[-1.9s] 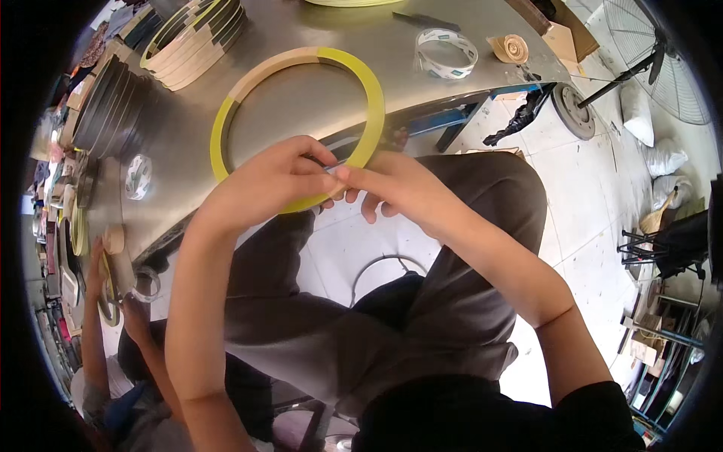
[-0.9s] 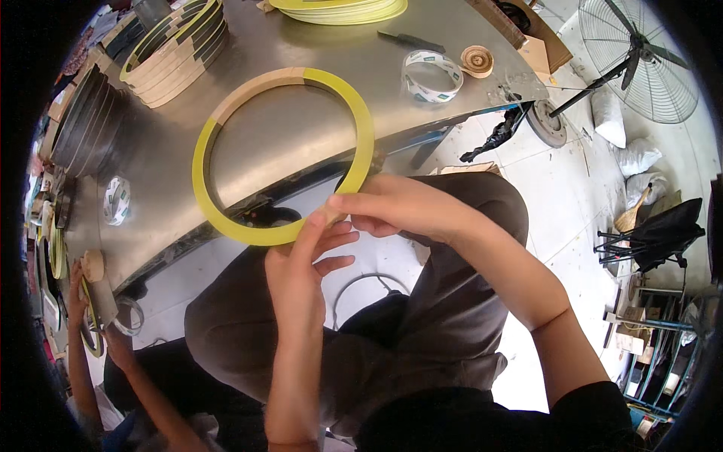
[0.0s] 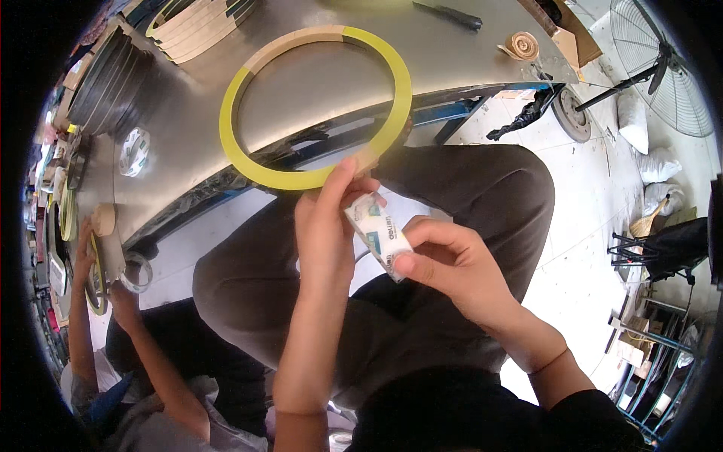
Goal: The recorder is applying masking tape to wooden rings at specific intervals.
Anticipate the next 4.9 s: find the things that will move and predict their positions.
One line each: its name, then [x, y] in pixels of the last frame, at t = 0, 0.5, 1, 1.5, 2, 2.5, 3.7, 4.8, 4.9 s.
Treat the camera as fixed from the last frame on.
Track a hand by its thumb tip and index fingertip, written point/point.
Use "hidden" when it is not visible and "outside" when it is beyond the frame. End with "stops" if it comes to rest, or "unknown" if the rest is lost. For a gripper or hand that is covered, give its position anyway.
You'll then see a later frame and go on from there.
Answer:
clear tape roll with printed white core: [381, 235] [378, 236] [382, 238] [382, 210] [376, 202] [378, 200] [366, 203] [370, 202] [377, 193]
left hand: [348, 162]/[363, 165] [342, 162]/[348, 168] [347, 165]/[356, 168] [346, 166]/[351, 162] [344, 165]/[350, 154] [341, 166]/[352, 157] [335, 165]/[346, 152] [343, 169]/[344, 160] [346, 169]/[349, 160]
right hand: [397, 263]/[389, 259] [388, 214]/[372, 188] [389, 218]/[384, 205] [387, 192]/[378, 182] [380, 167]/[368, 156] [379, 154]/[367, 146] [359, 151]/[355, 140] [356, 141]/[356, 104] [392, 118]/[386, 74]

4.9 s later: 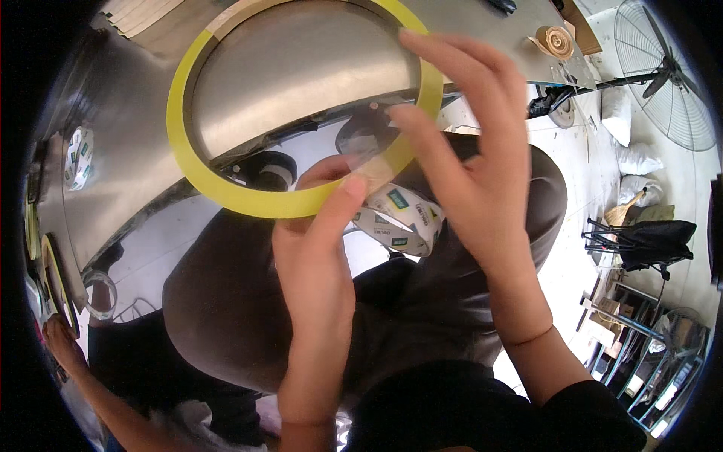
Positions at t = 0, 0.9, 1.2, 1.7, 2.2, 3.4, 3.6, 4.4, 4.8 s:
yellow ring with tan tape patches: [304, 103] [304, 110] [303, 105] [310, 100] [310, 102] [294, 146] [288, 135] [287, 140] [286, 140]
clear tape roll with printed white core: [396, 220] [392, 222] [385, 234] [366, 192] [359, 183] [329, 166] [335, 153] [336, 163] [341, 148]
left hand: [350, 182]/[348, 163] [341, 185]/[339, 165] [321, 178]/[330, 161] [333, 172]/[334, 154] [339, 177]/[325, 152] [348, 238]/[362, 242] [356, 225]/[370, 231] [358, 222]/[367, 214] [361, 222]/[368, 213]
right hand: [417, 115]/[420, 54] [418, 155]/[407, 164] [400, 204]/[388, 253] [367, 188]/[358, 220] [367, 184]/[346, 197] [370, 238]/[334, 184] [389, 228]/[365, 179] [342, 85]/[310, 116] [363, 57]/[307, 83]

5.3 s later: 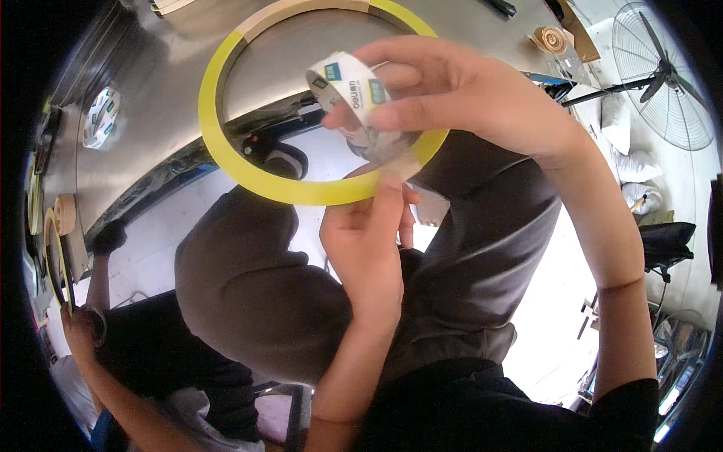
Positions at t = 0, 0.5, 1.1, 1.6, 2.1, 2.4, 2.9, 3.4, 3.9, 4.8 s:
clear tape roll with printed white core: [350, 95] [349, 87] [355, 77] [349, 79] [353, 79] [316, 123] [307, 122] [308, 121] [310, 122] [387, 60]
left hand: [387, 176]/[395, 171] [378, 168]/[388, 173] [378, 169]/[381, 159] [379, 169]/[383, 159] [382, 166]/[387, 158] [383, 167]/[387, 157] [381, 168]/[373, 145] [381, 166]/[370, 143] [380, 167]/[364, 144] [379, 166]/[374, 149]
right hand: [386, 131]/[335, 83] [380, 93]/[334, 74] [386, 56]/[368, 52] [395, 72]/[367, 56] [416, 147]/[393, 56] [412, 156]/[401, 131] [414, 161]/[404, 144] [412, 150]/[396, 132] [311, 91]/[354, 89] [374, 77]/[377, 93]

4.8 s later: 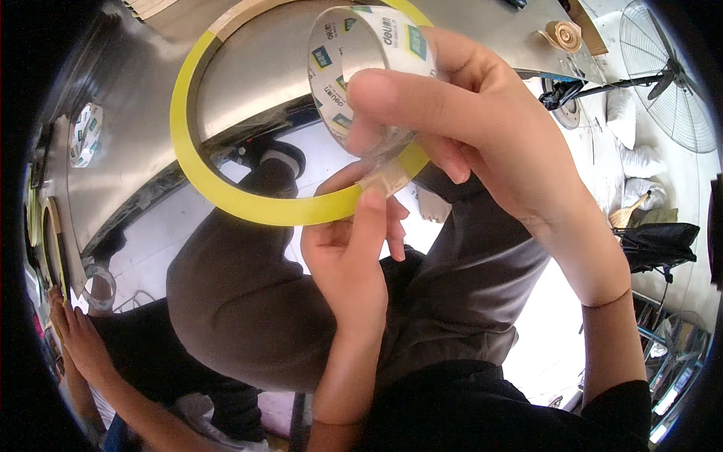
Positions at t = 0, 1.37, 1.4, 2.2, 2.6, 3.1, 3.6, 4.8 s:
yellow ring with tan tape patches: [307, 106] [317, 107] [317, 107] [312, 105] [317, 109] [328, 108] [328, 89] [305, 53]
clear tape roll with printed white core: [372, 77] [471, 196] [472, 194] [467, 239] [466, 247] [438, 238] [387, 202] [365, 170]
black-handled knife: [516, 3] [516, 3] [516, 3] [516, 3] hidden hidden hidden outside
left hand: [371, 187]/[366, 165] [394, 201]/[385, 166] [393, 202]/[384, 167] [419, 200]/[399, 155] [416, 201]/[397, 159] [407, 208]/[377, 152] [349, 184]/[353, 139] [355, 153]/[342, 122]
right hand: [353, 106]/[363, 115] [547, 187]/[495, 259] [534, 156]/[486, 250] [427, 192]/[475, 253] [441, 200]/[484, 266] [417, 193]/[447, 262] [369, 189]/[361, 216] outside

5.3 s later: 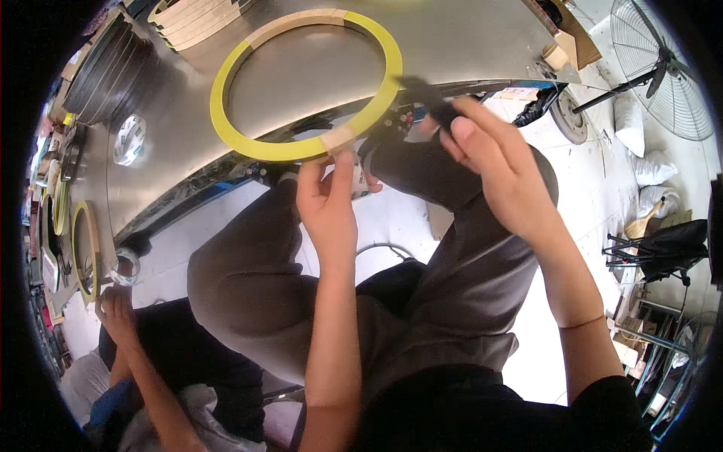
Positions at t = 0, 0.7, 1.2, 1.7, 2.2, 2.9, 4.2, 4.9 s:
clear tape roll with printed white core: [356, 179] [360, 191] [363, 195] [353, 214] [373, 213] [436, 7] [452, 18] [452, 18]
black-handled knife: [435, 104] [396, 187] [393, 182] [424, 184] [418, 158] [486, 28] stops
left hand: [346, 157]/[344, 148] [343, 160]/[340, 153] [339, 163]/[336, 158] [339, 184]/[338, 181] [357, 198]/[358, 198] [446, 37]/[461, 18] [292, 180]/[298, 148] [329, 176]/[327, 128]
right hand: [451, 116]/[445, 123] [389, 179]/[389, 199] [385, 174]/[387, 198] [423, 155]/[385, 172] [418, 146]/[399, 144] [545, 40]/[556, 27] [404, 122]/[388, 102] [417, 112]/[407, 92]

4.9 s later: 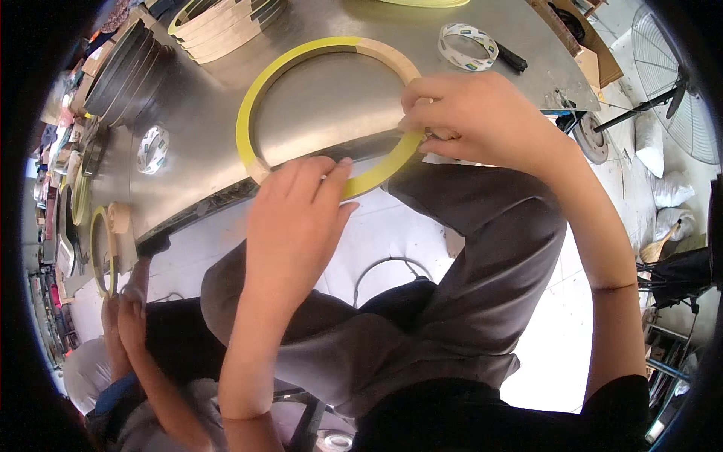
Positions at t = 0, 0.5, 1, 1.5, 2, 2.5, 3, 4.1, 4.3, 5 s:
yellow ring with tan tape patches: [332, 120] [331, 121] [333, 127] [333, 127] [333, 127] [331, 124] [345, 137] [350, 143] stops
brown paper tape roll: hidden [432, 207] [408, 259] [382, 261] [379, 276] [386, 217] [363, 190] [371, 230] [374, 226] [367, 226]
left hand: [341, 207]/[339, 163] [334, 210]/[335, 186] [398, 290]/[371, 235] [365, 276]/[357, 243] [361, 278]/[351, 273] [347, 210]/[344, 169] [341, 200]/[324, 165] [365, 233]/[360, 215] [361, 220]/[355, 210] [356, 213]/[354, 199]
right hand: [428, 148]/[418, 128] [467, 112]/[370, 172] [410, 241]/[358, 169] [382, 288]/[375, 246] [386, 307]/[373, 250] [393, 218]/[381, 197] [369, 211]/[358, 181] [352, 249]/[381, 210] [360, 248]/[379, 214] [359, 239]/[373, 218]

